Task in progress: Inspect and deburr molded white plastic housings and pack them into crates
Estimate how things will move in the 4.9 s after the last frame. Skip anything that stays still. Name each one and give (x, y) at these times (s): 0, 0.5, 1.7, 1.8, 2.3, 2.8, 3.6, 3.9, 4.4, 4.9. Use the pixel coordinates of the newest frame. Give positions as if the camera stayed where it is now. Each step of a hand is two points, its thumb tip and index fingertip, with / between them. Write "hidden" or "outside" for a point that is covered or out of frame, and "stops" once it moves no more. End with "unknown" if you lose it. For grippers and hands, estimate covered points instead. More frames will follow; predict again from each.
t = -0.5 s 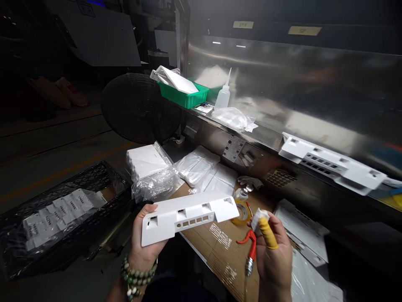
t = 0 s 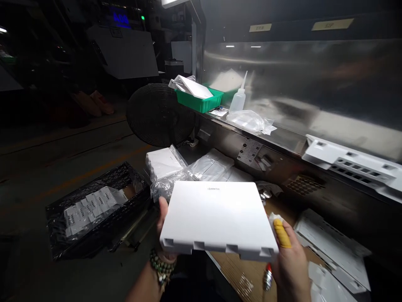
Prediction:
white plastic housing: (217, 216) (218, 226) (254, 236) (249, 234) (229, 208) (230, 210) (220, 204) (213, 203) (210, 211) (214, 235)
small white wiping cloth: (274, 221) (279, 224) (314, 252) (313, 250) (290, 222) (207, 238) (262, 231) (294, 234) (274, 237) (281, 212)
right hand: (273, 220)/(270, 215) (273, 224)/(268, 217) (321, 248)/(306, 238) (325, 251)/(309, 240) (289, 231)/(289, 220) (218, 248)/(209, 237) (273, 242)/(267, 231) (294, 245)/(294, 234) (276, 243)/(265, 233) (291, 223)/(280, 211)

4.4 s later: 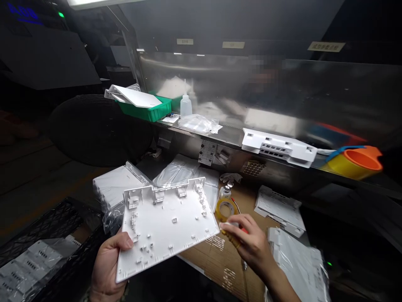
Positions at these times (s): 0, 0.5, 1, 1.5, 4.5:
white plastic housing: (166, 226) (182, 247) (183, 246) (189, 234) (190, 246)
small white wiping cloth: (230, 226) (231, 201) (213, 215) (198, 217) hidden
left hand: (130, 244)/(150, 195) (143, 266)/(152, 218) (180, 259)/(174, 215) (188, 256)/(185, 218) (178, 237)/(180, 235)
right hand: (233, 231)/(223, 225) (240, 208)/(230, 201) (222, 221)/(213, 213) (210, 227)/(202, 216) unknown

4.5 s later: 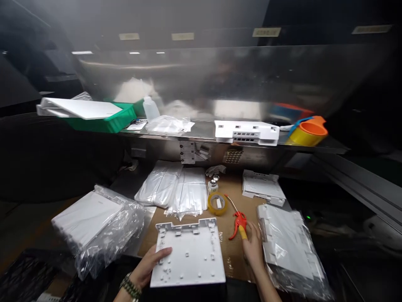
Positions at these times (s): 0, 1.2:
white plastic housing: (188, 253) (210, 218)
left hand: (172, 249)/(175, 245) (194, 201)/(194, 199)

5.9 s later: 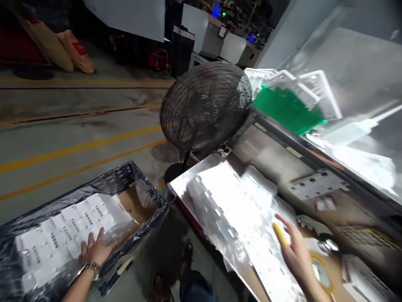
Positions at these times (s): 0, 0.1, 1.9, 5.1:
bundle of bagged white housings: (220, 201) (220, 201) (223, 205) (133, 192)
bundle of bagged white housings: (69, 239) (72, 234) hidden (59, 237)
left hand: (116, 234)/(108, 223) (132, 226)/(120, 218) (200, 205)/(181, 197) (57, 198)/(62, 198)
right hand: (278, 231)/(276, 217) (271, 219)/(269, 208) (274, 217)/(262, 202) (123, 169)/(138, 167)

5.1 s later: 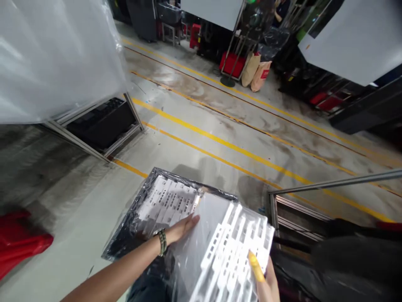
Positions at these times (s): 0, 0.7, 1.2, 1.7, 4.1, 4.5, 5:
bundle of bagged white housings: (226, 256) (209, 230) (208, 222) (209, 218) stops
right hand: (254, 253)/(257, 247) (224, 223)/(232, 222) (219, 220)/(228, 216) (216, 214)/(225, 210) unknown

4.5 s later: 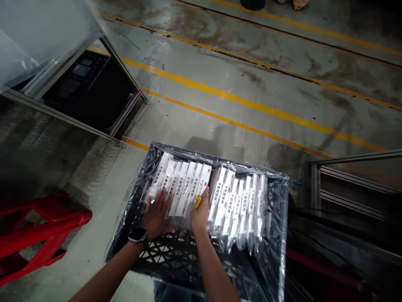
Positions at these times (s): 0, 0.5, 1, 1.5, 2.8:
left hand: (174, 217)/(173, 193) (178, 207)/(190, 185) (213, 190)/(214, 186) (214, 190)/(217, 183) (221, 219)/(224, 196)

